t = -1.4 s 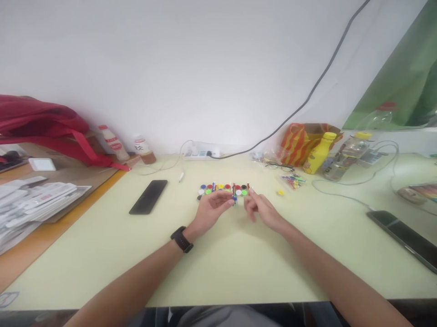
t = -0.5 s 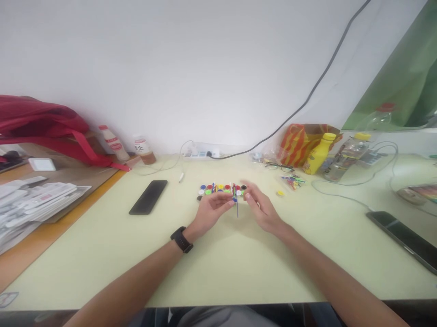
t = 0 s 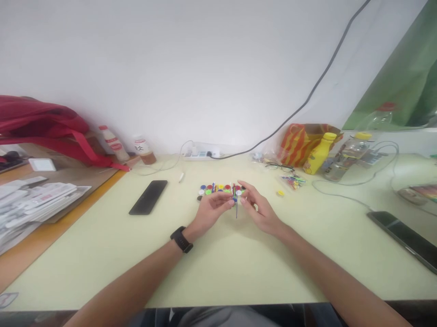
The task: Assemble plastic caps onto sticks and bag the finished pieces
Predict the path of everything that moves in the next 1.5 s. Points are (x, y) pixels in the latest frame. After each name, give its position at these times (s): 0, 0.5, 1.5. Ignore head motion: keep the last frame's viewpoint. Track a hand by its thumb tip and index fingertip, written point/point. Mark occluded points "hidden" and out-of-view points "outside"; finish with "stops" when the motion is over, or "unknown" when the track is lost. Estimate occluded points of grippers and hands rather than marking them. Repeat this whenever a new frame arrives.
right hand: (243, 201)/(238, 183) (241, 198)/(243, 199) (239, 201)/(238, 199)

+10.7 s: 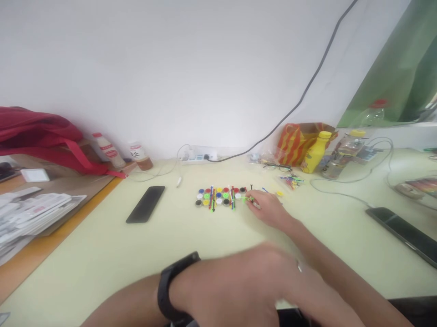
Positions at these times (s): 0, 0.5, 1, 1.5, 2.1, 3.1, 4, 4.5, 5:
green plastic cap: (243, 196) (244, 194) (229, 204) (230, 206) (231, 209) (232, 206) stops
green plastic stick: (251, 199) (250, 193) (238, 200) (229, 202) (233, 208) (234, 204) (231, 211) (233, 209) (233, 204)
right hand: (250, 202)/(246, 200) (248, 198)/(246, 195) (242, 206)/(240, 203) (241, 207)/(232, 204) (238, 208)/(237, 206) (239, 205)/(238, 204) (241, 198)/(238, 194) (245, 198)/(242, 207) (237, 207)/(239, 202)

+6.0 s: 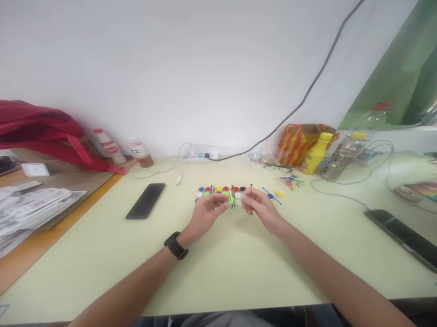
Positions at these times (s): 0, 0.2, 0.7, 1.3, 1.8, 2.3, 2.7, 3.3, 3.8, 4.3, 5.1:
green plastic stick: (231, 199) (234, 197) (232, 198) (233, 209) (233, 202) hidden hidden hidden hidden hidden hidden
white plastic stick: hidden hidden hidden hidden hidden hidden hidden (255, 202) (250, 193) (245, 194) (246, 194)
left hand: (230, 205)/(229, 200) (232, 208)/(232, 202) (232, 205)/(231, 201) (229, 203)/(229, 201) (233, 209)/(231, 202) (231, 204)/(230, 201) (230, 204)/(230, 203) (227, 202)/(232, 209) (230, 203)/(229, 215) stops
right hand: (244, 195)/(246, 203) (237, 204)/(238, 199) (241, 202)/(240, 184) (245, 194)/(253, 212) (235, 206)/(236, 210) (262, 196)/(265, 202) (269, 197)/(271, 198) (262, 196)/(259, 201) (258, 197)/(253, 195) (251, 196)/(244, 199) (253, 197)/(250, 204)

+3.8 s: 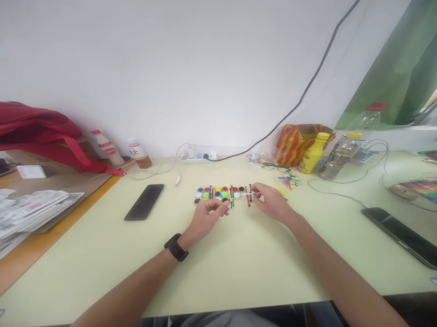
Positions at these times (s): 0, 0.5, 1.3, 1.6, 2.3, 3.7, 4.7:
white plastic cap: (237, 195) (237, 195) (237, 195) (241, 202) (234, 220) (229, 207) (230, 208)
white plastic stick: (249, 193) (244, 194) (244, 195) (245, 200) (243, 209) (227, 210) (231, 208)
left hand: (228, 204)/(228, 215) (229, 206)/(229, 216) (230, 207)/(228, 218) (231, 209)/(230, 213) (238, 225)/(236, 221) (233, 211)/(235, 204) (233, 211)/(233, 207)
right hand: (256, 197)/(251, 195) (249, 197)/(243, 199) (251, 197)/(248, 205) (250, 201)/(250, 207) (248, 207)/(243, 209) (234, 209)/(234, 204) (237, 204)/(236, 206)

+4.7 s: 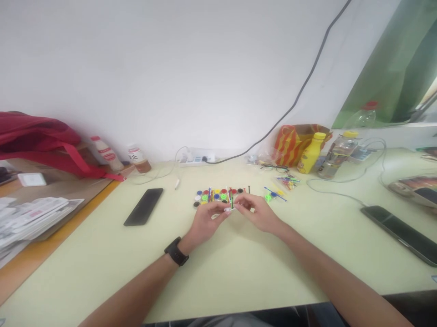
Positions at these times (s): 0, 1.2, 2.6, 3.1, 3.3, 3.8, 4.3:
white plastic stick: (230, 210) (230, 205) (230, 209) (229, 202) (228, 201) (231, 213) (230, 206)
right hand: (236, 205)/(235, 207) (236, 204)/(245, 213) (239, 196)/(241, 201) (235, 203)/(234, 191) (243, 193)/(245, 211) (232, 209)/(232, 204) (242, 199)/(240, 212)

